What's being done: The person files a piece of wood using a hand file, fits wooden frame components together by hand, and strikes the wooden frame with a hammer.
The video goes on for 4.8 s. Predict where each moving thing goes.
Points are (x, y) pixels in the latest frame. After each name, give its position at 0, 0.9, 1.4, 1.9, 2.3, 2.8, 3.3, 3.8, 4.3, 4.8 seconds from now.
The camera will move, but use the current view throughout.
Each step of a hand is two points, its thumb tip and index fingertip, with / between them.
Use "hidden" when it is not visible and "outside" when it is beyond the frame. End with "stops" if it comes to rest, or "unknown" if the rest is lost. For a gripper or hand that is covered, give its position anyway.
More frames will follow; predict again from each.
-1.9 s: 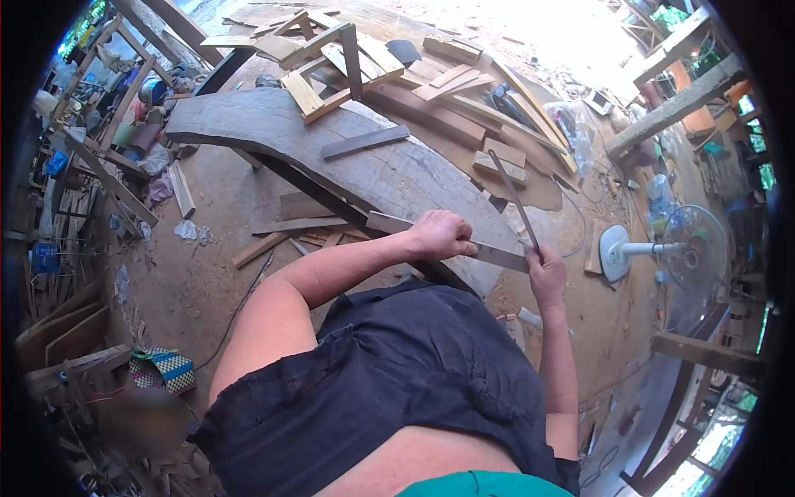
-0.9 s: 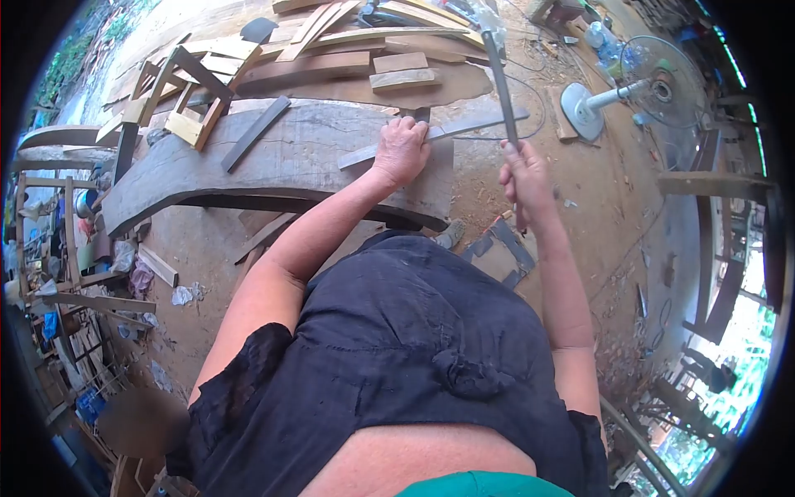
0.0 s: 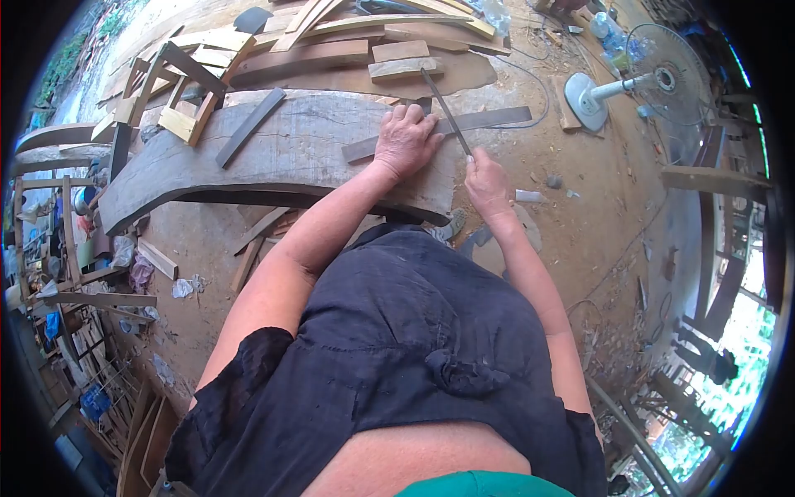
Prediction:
long metal hand file: (448, 116) (447, 117) (448, 122) (440, 106) (455, 134) (455, 134) (456, 135) (457, 136) (449, 122) (446, 118)
right hand: (469, 158)/(473, 160) (465, 159)/(468, 162) (470, 168)/(474, 172) (464, 154)/(466, 155) (474, 176)/(476, 178) (475, 177)/(478, 181) (477, 180)/(480, 184) (476, 179)/(481, 183) (470, 168)/(475, 173) (468, 162)/(473, 166)

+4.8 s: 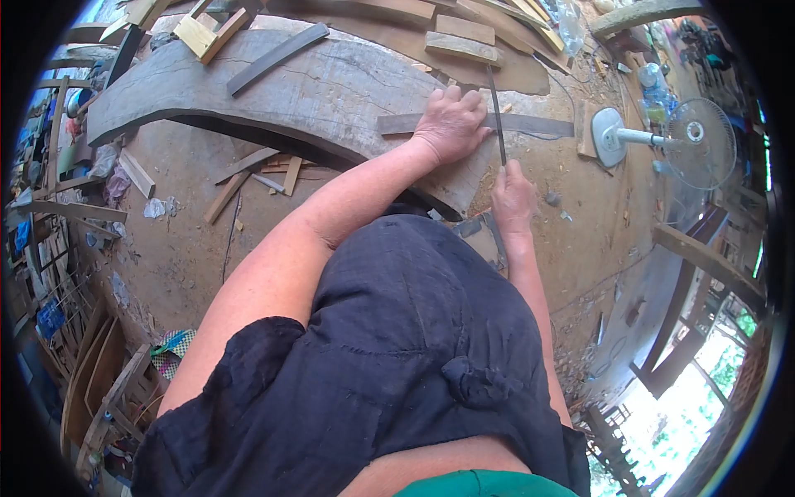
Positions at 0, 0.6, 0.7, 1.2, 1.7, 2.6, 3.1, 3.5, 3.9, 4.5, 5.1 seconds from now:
long metal hand file: (497, 118) (498, 119) (501, 139) (500, 138) (498, 139) (544, 73) (509, 92) (547, 136) (576, 69) (568, 20) (529, 22)
dark wooden slat: (477, 123) (479, 124) (478, 123) (483, 120) (482, 111) (469, 113) (431, 115) (431, 114) (418, 112) (412, 112) (412, 111)
short dark wood offcut: hidden hidden hidden hidden hidden hidden (506, 128) (523, 152) (548, 78) (500, 26) (500, 26)
left hand: (485, 131)/(480, 114) (486, 134)/(481, 116) (487, 131)/(481, 114) (488, 131)/(482, 114) (488, 125)/(481, 106) (491, 124)/(480, 106) (492, 124)/(480, 107) (494, 124)/(482, 108) (466, 133)/(474, 106) (464, 132)/(462, 96) (413, 129)/(406, 94)
right hand: (503, 170)/(506, 176) (504, 172)/(508, 179) (507, 188)/(509, 196) (508, 186)/(510, 192) (512, 191)/(515, 198) (552, 112)/(552, 108) (520, 128)/(518, 133) (538, 160)/(531, 161) (568, 92)/(562, 89) (558, 43)/(551, 41) (531, 95)/(530, 93)

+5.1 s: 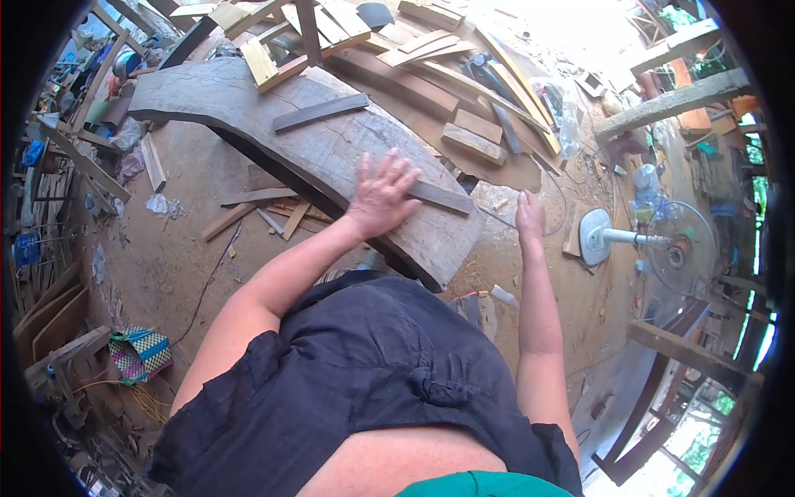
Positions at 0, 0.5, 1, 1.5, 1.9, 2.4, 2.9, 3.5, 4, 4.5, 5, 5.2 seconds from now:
long metal hand file: (532, 124) (505, 124) (491, 104) (513, 147) stops
dark wooden slat: (420, 190) (418, 184) (412, 182) (407, 181) (408, 185) (410, 187) (406, 181) (415, 183) (426, 177) (446, 177) (478, 168) (493, 165)
wooden frame assembly: (292, 32) (292, 32) (292, 32) (292, 32) (292, 32) (292, 32) (292, 32) (284, 22) (300, 10) (374, 15) (423, 115) (416, 120)
left hand: (417, 205)/(419, 175) (397, 188)/(396, 163) (396, 190)/(393, 164) (390, 181)/(389, 161) (389, 182)/(389, 163) (390, 183)/(390, 164) (389, 186)/(389, 155) (269, 17)/(258, 1) outside outside (337, 62)/(352, 72) (335, 78)/(353, 91)
right hand: (521, 192)/(521, 190) (510, 151)/(518, 151) (504, 124)/(521, 121) (404, 217)/(406, 189) (414, 209)/(422, 178) (421, 203)/(438, 181) (422, 200)/(438, 183) (424, 199)/(439, 181) (431, 196)/(448, 181) (445, 194)/(464, 186) (479, 195)/(495, 199) (479, 194)/(494, 198)

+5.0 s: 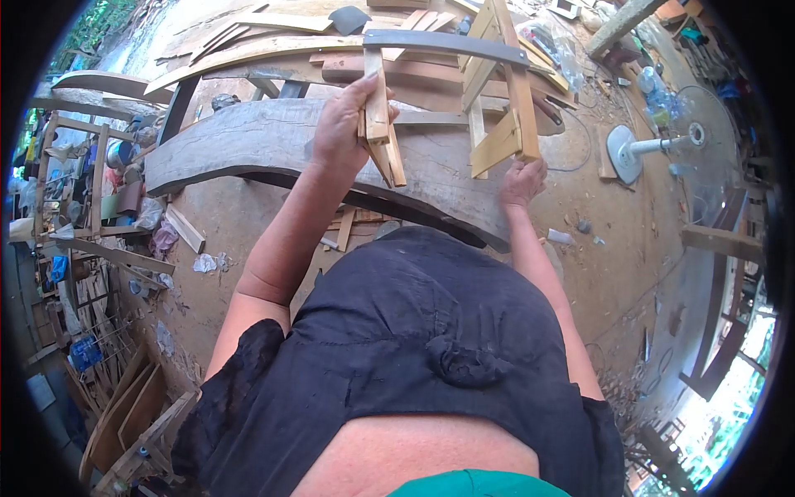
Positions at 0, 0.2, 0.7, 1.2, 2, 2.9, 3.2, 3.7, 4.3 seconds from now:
dark wooden slat: (510, 128) (522, 121) (557, 102) (404, 159) (420, 157) (449, 156) (448, 154) (447, 155) (435, 154)
wooden frame assembly: (447, 97) (444, 104) (446, 114) (443, 102) (447, 106) (451, 108) (449, 105) (448, 105) (439, 101)
left hand: (364, 75)/(378, 80) (368, 91)/(387, 97) (365, 104)/(390, 114) (345, 95)/(385, 113) (375, 136)/(388, 109) (384, 130)/(398, 100) (380, 127)/(394, 98) (377, 129)/(391, 102) (363, 125)/(377, 105)
right hand: (518, 151)/(532, 150) (517, 151)/(530, 150) (559, 131)/(551, 131) (435, 178)/(447, 144) (456, 176)/(465, 141) (507, 193)/(529, 149) (512, 189)/(528, 148) (514, 179)/(529, 148) (516, 174)/(513, 152)

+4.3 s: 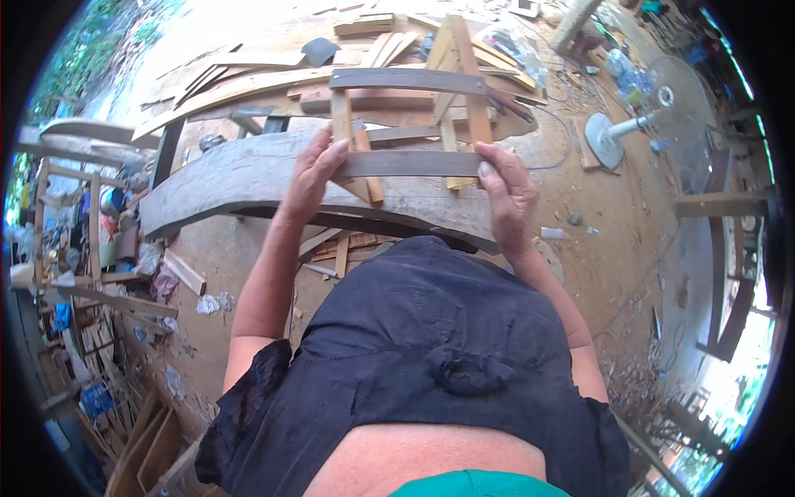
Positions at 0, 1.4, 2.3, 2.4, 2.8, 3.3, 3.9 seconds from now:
dark wooden slat: (410, 164) (357, 165) (443, 166) (445, 163) (447, 158) (438, 163) (430, 163)
wooden frame assembly: (410, 117) (415, 120) (455, 111) (456, 109) (455, 100) (446, 122) (438, 119)
pale wooden block: hidden hidden (500, 115) (500, 115) (500, 115) (519, 124) (498, 183)
left hand: (341, 146)/(352, 127) (474, 157)/(483, 130) (481, 153)/(492, 126) (479, 151)/(492, 125) (478, 148)/(492, 123) (475, 151)/(488, 128) (477, 155)/(485, 128)
right hand: (487, 170)/(480, 151) (479, 174)/(483, 143) (508, 150)/(509, 149) (504, 141)/(504, 131) (490, 123)/(488, 106) (517, 127)/(528, 119) (487, 200)/(494, 177)

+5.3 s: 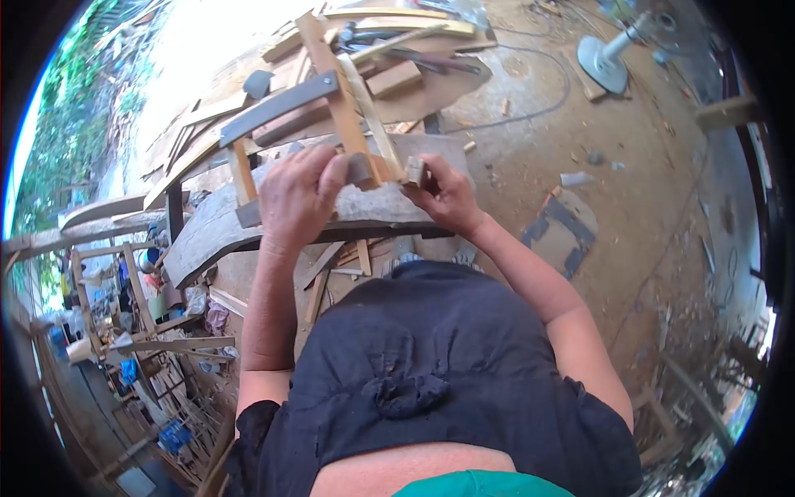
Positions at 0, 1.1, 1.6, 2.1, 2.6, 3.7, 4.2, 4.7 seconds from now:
dark wooden slat: (304, 189) (282, 190) (280, 178) (271, 183) (246, 196) (243, 208) stops
wooden frame assembly: (311, 130) (275, 127) (276, 119) (279, 121) (282, 122) (262, 121) (257, 136) (252, 150)
pale wooden block: (415, 171) (417, 44) (333, 32) (336, 64) (336, 64) hidden hidden hidden
notched yellowish wooden block: (283, 47) (283, 47) (283, 47) (283, 47) (281, 43) outside (394, 133) (403, 169)
left hand: (340, 158)/(332, 161) (336, 160)/(320, 164) (338, 152)/(316, 159) (329, 149)/(308, 158) (324, 157)/(305, 153) (327, 164)/(306, 179) (322, 169)/(311, 181) (318, 171)/(302, 169)
right hand: (406, 189)/(415, 166) (442, 26)/(445, 27) (340, 3)/(349, 6) (304, 32)/(301, 21) (293, 36)/(290, 26) outside (393, 121)/(382, 74) (399, 176)/(407, 122)

